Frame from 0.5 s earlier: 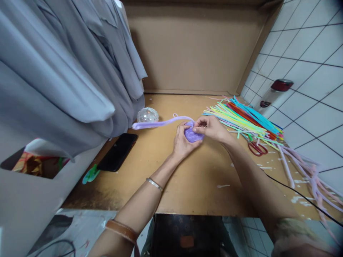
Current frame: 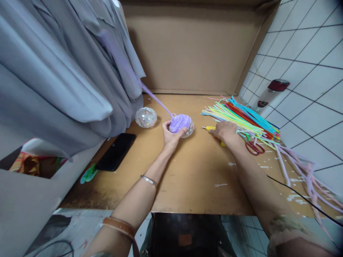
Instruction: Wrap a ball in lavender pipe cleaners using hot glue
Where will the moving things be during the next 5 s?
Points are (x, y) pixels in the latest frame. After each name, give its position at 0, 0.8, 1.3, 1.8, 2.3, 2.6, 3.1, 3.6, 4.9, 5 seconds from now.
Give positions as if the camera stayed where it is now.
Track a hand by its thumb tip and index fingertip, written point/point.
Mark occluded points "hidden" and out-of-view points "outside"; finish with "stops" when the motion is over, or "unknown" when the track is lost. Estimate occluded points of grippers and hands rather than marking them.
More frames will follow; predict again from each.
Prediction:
long lavender pipe cleaner: (137, 80) (126, 107) (231, 177) (234, 177) (235, 172) (240, 162) (240, 163) (240, 165) stops
yellow hot glue gun: (213, 130) (216, 103) (209, 105) (207, 107) stops
left hand: (186, 128)/(172, 122) (191, 133)/(176, 122) (193, 138)/(183, 125) (193, 138)/(185, 125) stops
right hand: (206, 129)/(214, 128) (214, 110)/(220, 101) (212, 114)/(215, 105) (212, 115)/(214, 107) (212, 115)/(212, 107) (211, 113)/(211, 106) (211, 114)/(210, 108) (213, 115)/(210, 108) stops

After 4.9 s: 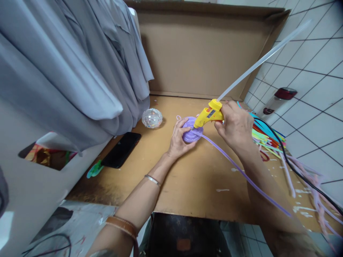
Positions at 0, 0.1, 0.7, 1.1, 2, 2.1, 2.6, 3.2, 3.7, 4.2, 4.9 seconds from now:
ball wrapped in lavender pipe cleaners: (192, 130) (192, 130) (192, 130) (192, 130) (194, 135) (193, 134) (194, 135) (195, 137) stops
long lavender pipe cleaner: (242, 173) (242, 173) (242, 172) (241, 172) (259, 158) (258, 147) (234, 81) (228, 83) (222, 78) (224, 80) (211, 76)
yellow hot glue gun: (211, 114) (212, 113) (212, 113) (213, 112) (217, 137) (222, 148) (222, 148) (222, 148) hidden hidden hidden
left hand: (197, 141)/(191, 128) (197, 141)/(192, 128) (197, 142)/(192, 129) (197, 141)/(191, 128) (198, 146)/(192, 129) (197, 145)/(190, 128) (198, 146)/(191, 130) (198, 148)/(193, 131) (200, 150)/(195, 132) (197, 139)/(193, 133) (193, 135)/(191, 134)
right hand: (219, 120)/(216, 114) (219, 120)/(216, 114) (217, 118)/(216, 112) (218, 118)/(217, 111) (213, 135)/(220, 133) (210, 132)/(214, 130) (198, 127)/(197, 128) (200, 126)/(202, 132) (198, 126)/(200, 132) (197, 127)/(198, 132) (196, 130)/(196, 133)

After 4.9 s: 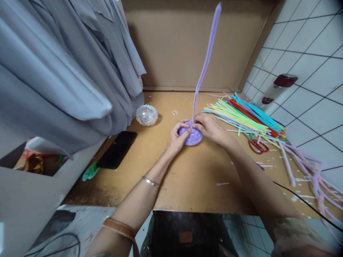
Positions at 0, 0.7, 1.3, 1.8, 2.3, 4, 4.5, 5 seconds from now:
long lavender pipe cleaner: (206, 65) (224, 68) (229, 75) (226, 70) (225, 106) (230, 77) (220, 79) (242, 95)
left hand: (190, 130)/(188, 129) (190, 131)/(187, 128) (191, 131)/(188, 130) (200, 140)/(191, 128) unknown
right hand: (193, 125)/(193, 128) (192, 125)/(191, 127) (192, 125)/(190, 127) (195, 125)/(194, 127) (195, 125)/(195, 126) (195, 127)/(193, 127) (195, 127)/(192, 126) (200, 130)/(199, 131)

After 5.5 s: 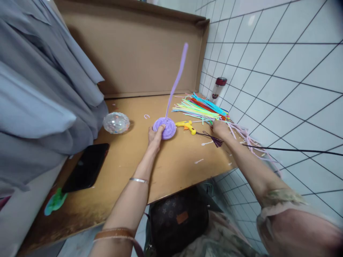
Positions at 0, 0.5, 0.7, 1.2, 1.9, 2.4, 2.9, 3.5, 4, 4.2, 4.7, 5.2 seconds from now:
ball wrapped in lavender pipe cleaners: (165, 128) (163, 128) (162, 127) (162, 127) (164, 127) (164, 128) (165, 128) (162, 127) (160, 127) (160, 127) (157, 126) (161, 126)
long lavender pipe cleaner: (177, 81) (185, 86) (184, 85) (184, 85) (202, 99) (206, 107) (191, 106) hidden hidden hidden hidden hidden
yellow hot glue gun: (186, 126) (186, 126) (186, 126) (186, 126) (186, 126) (186, 126) (186, 126) (186, 126) (186, 126) (188, 127) (200, 92) (196, 107)
red-handled scissors: (213, 126) (215, 125) (216, 122) (212, 118) (175, 125) (176, 126) (177, 128) (206, 125) (214, 131) (217, 133) stops
left hand: (164, 124)/(158, 126) (163, 124)/(156, 124) (162, 123)/(155, 124) (161, 122)/(155, 123) (164, 124)/(156, 122) (166, 125)/(157, 122) (166, 126)/(157, 123) (163, 124)/(154, 123) (162, 124)/(153, 123) (161, 124)/(152, 123) (157, 122)/(149, 122) (161, 124)/(154, 122)
right hand: (213, 127)/(215, 126) (214, 128)/(215, 123) (216, 126)/(216, 124) (209, 121)/(209, 118) (173, 129)/(172, 125) (176, 128)/(176, 129) (177, 130)/(176, 131) (205, 125)/(207, 122) (212, 129)/(212, 129) (191, 133)/(196, 133) (205, 102)/(204, 106) (202, 110)/(202, 108)

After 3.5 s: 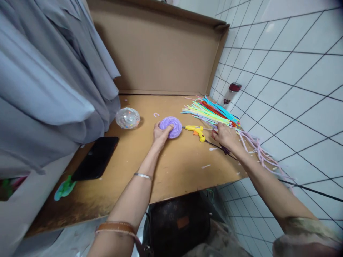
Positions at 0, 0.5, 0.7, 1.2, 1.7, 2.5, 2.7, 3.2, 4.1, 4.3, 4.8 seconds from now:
yellow hot glue gun: (196, 131) (196, 131) (196, 130) (214, 96) (207, 111) (206, 123) stops
red-handled scissors: (215, 130) (223, 137) (226, 140) stops
right hand: (214, 131)/(217, 128) (222, 136)/(221, 136) (199, 137)/(204, 137) (218, 107)/(216, 111) (212, 114)/(212, 113) (174, 125)/(174, 119) (175, 128)/(174, 119) stops

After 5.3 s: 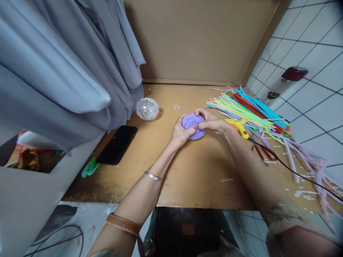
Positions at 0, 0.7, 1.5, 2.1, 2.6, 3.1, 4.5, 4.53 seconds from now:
ball wrapped in lavender pipe cleaners: (193, 126) (192, 127) (193, 127) (194, 127) (194, 126) (194, 126) (189, 120) (188, 119)
left hand: (197, 127)/(188, 116) (195, 127)/(188, 116) (190, 127)/(189, 114) (194, 129)/(189, 115) (193, 125)/(189, 114) (192, 125)/(189, 115) (178, 112)/(187, 113) (177, 112)/(187, 113)
right hand: (196, 129)/(198, 116) (196, 128)/(198, 116) (197, 128)/(199, 117) (199, 128)/(199, 117) (199, 129)/(201, 117) (197, 127)/(200, 117) (200, 106)/(196, 113) (200, 106)/(196, 113)

